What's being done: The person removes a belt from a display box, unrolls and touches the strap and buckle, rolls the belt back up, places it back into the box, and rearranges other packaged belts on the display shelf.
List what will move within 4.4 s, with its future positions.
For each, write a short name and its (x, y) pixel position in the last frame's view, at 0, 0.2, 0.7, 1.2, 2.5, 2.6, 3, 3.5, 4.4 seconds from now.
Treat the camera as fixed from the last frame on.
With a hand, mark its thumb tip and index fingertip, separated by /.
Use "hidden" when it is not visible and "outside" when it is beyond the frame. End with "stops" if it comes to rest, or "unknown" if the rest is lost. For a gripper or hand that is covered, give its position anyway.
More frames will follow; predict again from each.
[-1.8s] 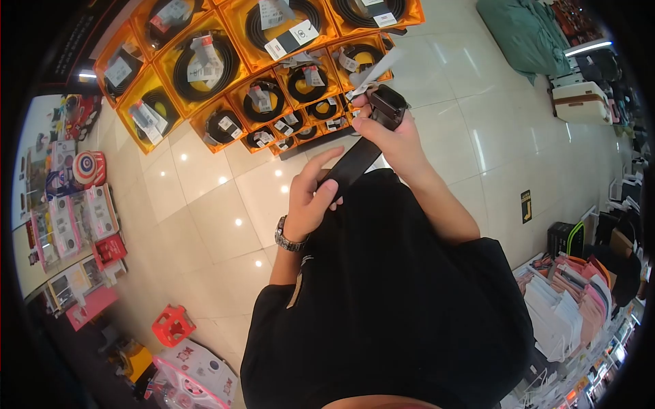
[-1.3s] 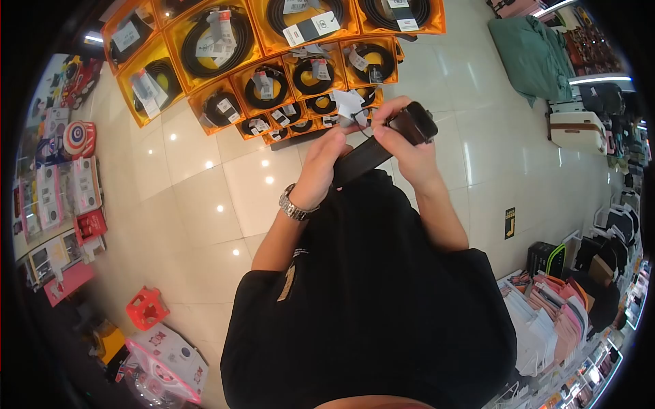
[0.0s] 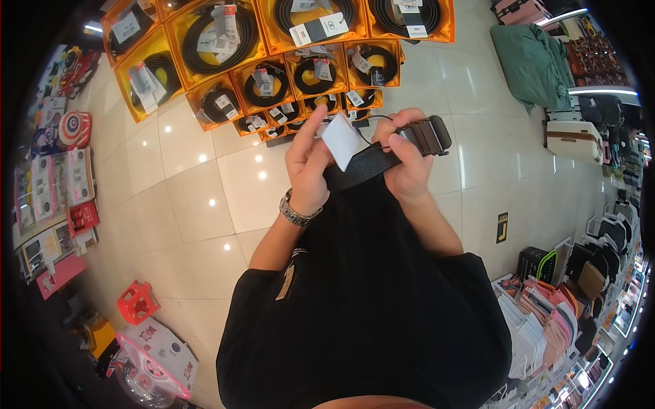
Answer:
black leather belt with metal buckle and tags: (375, 161) (375, 162) (375, 162) (375, 166) (403, 197) (398, 185) (399, 150) (402, 168) (428, 147)
left hand: (325, 136)/(323, 106) (331, 135)/(332, 108) (347, 130)/(366, 137) (364, 149)/(378, 144) (385, 224)/(392, 189) (391, 209)/(394, 164) (393, 186)/(382, 120) (372, 163)/(370, 142) (378, 167)/(384, 174)
right hand: (388, 138)/(393, 119) (405, 140)/(406, 125) (395, 132)/(391, 115) (374, 129)/(385, 89) (375, 119)/(372, 126) (401, 113)/(391, 124) (391, 153)/(393, 126) (408, 139)/(422, 94) (442, 105)/(440, 62)

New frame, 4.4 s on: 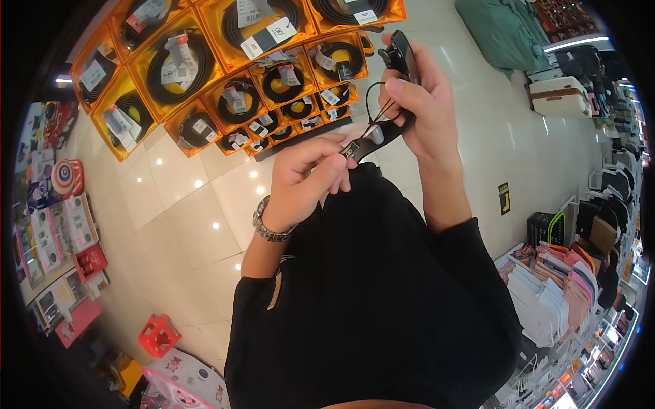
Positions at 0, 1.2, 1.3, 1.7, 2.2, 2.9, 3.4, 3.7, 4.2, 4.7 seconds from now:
black leather belt with metal buckle and tags: (387, 128) (366, 103) (344, 104) (211, 232) (241, 189) (243, 199) (283, 195) (336, 195) (154, 309) (168, 238)
left hand: (340, 159)/(350, 165) (338, 164)/(329, 137) (345, 185)/(326, 151) (342, 180)/(334, 158) (197, 190)/(212, 192) (146, 254)/(151, 259) (183, 254)/(179, 249) (208, 234)/(208, 228) (168, 257)/(164, 225) (129, 278)/(111, 247)
right hand: (389, 80)/(383, 39) (341, 109)/(361, 53) (322, 131)/(332, 62) (229, 263)/(182, 215) (274, 211)/(251, 161) (368, 154)/(366, 142) (422, 96)/(426, 96) (286, 199)/(304, 160) (203, 325)/(108, 288) (248, 237)/(207, 202)

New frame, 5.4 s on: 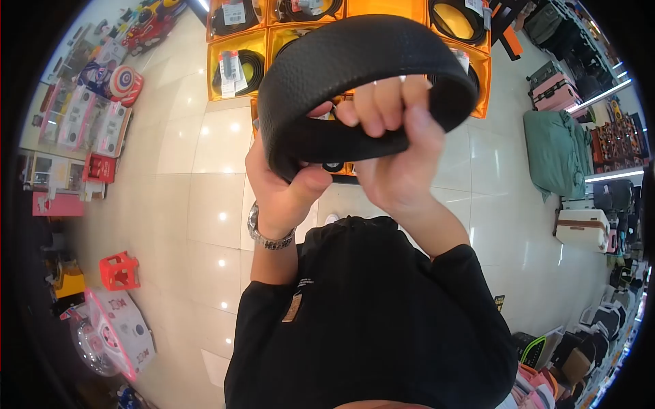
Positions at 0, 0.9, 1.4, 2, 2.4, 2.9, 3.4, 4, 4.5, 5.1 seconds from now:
black leather belt with metal buckle and tags: (358, 72) (316, 127) (358, 164) (334, 152) (368, 182) (359, 171) (344, 146) (346, 170) (359, 138) (310, 136)
left hand: (320, 174)/(309, 106) (282, 101)/(290, 108) (354, 138)/(342, 141) (297, 118)/(298, 119) (377, 174)/(392, 130) (361, 159)/(368, 108) (327, 131)/(328, 127) (335, 163)/(343, 149) (346, 146)/(338, 125) (290, 121)/(292, 122)
right hand: (408, 108)/(418, 116) (371, 178)/(373, 167) (398, 196)/(394, 162) (412, 195)/(416, 180) (385, 186)/(391, 168) (375, 181)/(379, 174) (375, 181)/(381, 164) (376, 197)/(377, 170) (370, 157)/(373, 156) (365, 190)/(362, 169)

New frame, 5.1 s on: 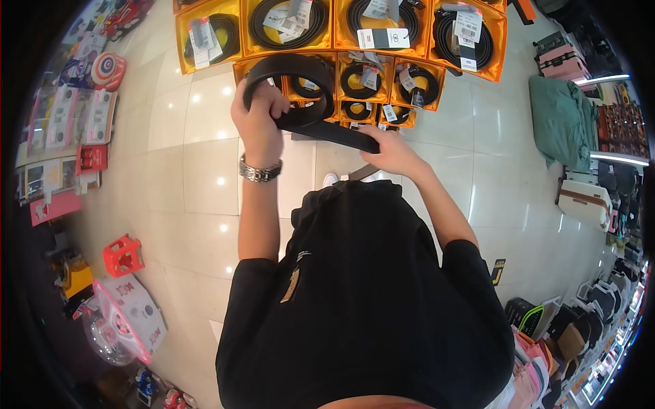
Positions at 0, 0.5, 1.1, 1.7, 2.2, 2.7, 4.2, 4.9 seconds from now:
black leather belt with metal buckle and tags: (295, 100) (337, 128) (341, 93) (330, 135) (346, 110) (305, 99) (336, 112) (337, 144)
left hand: (268, 87)/(270, 87) (325, 117)/(332, 103) (332, 100)/(331, 101) (317, 127)/(322, 121) (324, 109)/(308, 80) (288, 93)/(282, 99) (322, 101)/(317, 106) (325, 135)/(325, 145)
right hand: (362, 157)/(358, 133) (350, 151)/(353, 135) (342, 134)/(345, 110) (378, 155)/(372, 123) (364, 128)/(368, 127) (357, 152)/(356, 130) (379, 137)/(375, 125) (362, 167)/(363, 156)

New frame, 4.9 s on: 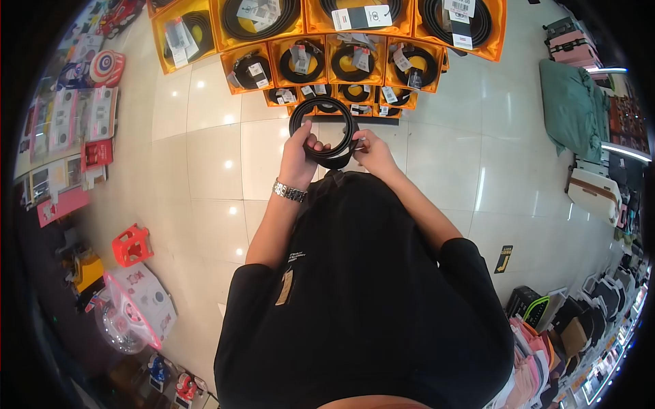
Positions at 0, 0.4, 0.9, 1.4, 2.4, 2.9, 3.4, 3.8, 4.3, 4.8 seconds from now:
black leather belt with metal buckle and tags: (323, 131) (331, 127) (324, 142) (356, 137) (319, 126) (296, 53) (277, 11) (253, 35) (235, 42) outside
left hand: (309, 123)/(309, 134) (316, 122)/(314, 130) (310, 139)/(310, 144) (332, 172)/(341, 146) (287, 109)/(298, 108) (259, 21)/(269, 33) (194, 73)/(259, 19) (217, 102)/(257, 54) (189, 45)/(228, 25) outside
right hand: (352, 153)/(354, 142) (344, 139)/(334, 145) (331, 151)/(335, 144) (363, 131)/(364, 120) (352, 144)/(351, 143) (340, 82)/(338, 80) (290, 59)/(309, 36) (266, 81)/(272, 63) (239, 112)/(237, 67) (280, 58)/outside

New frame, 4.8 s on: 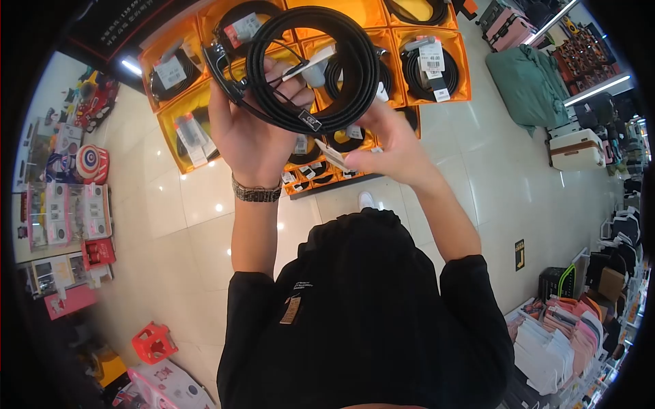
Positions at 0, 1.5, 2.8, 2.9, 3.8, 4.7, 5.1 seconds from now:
black leather belt with metal buckle and tags: (309, 72) (334, 3) (337, 0) outside (330, 2) (338, 3) (344, 0)
left hand: (202, 83)/(261, 65) outside outside outside outside outside (351, 78)/(348, 72)
right hand: (343, 160)/(340, 93) outside outside outside (344, 16)/(347, 6) outside (430, 128)/(426, 120)

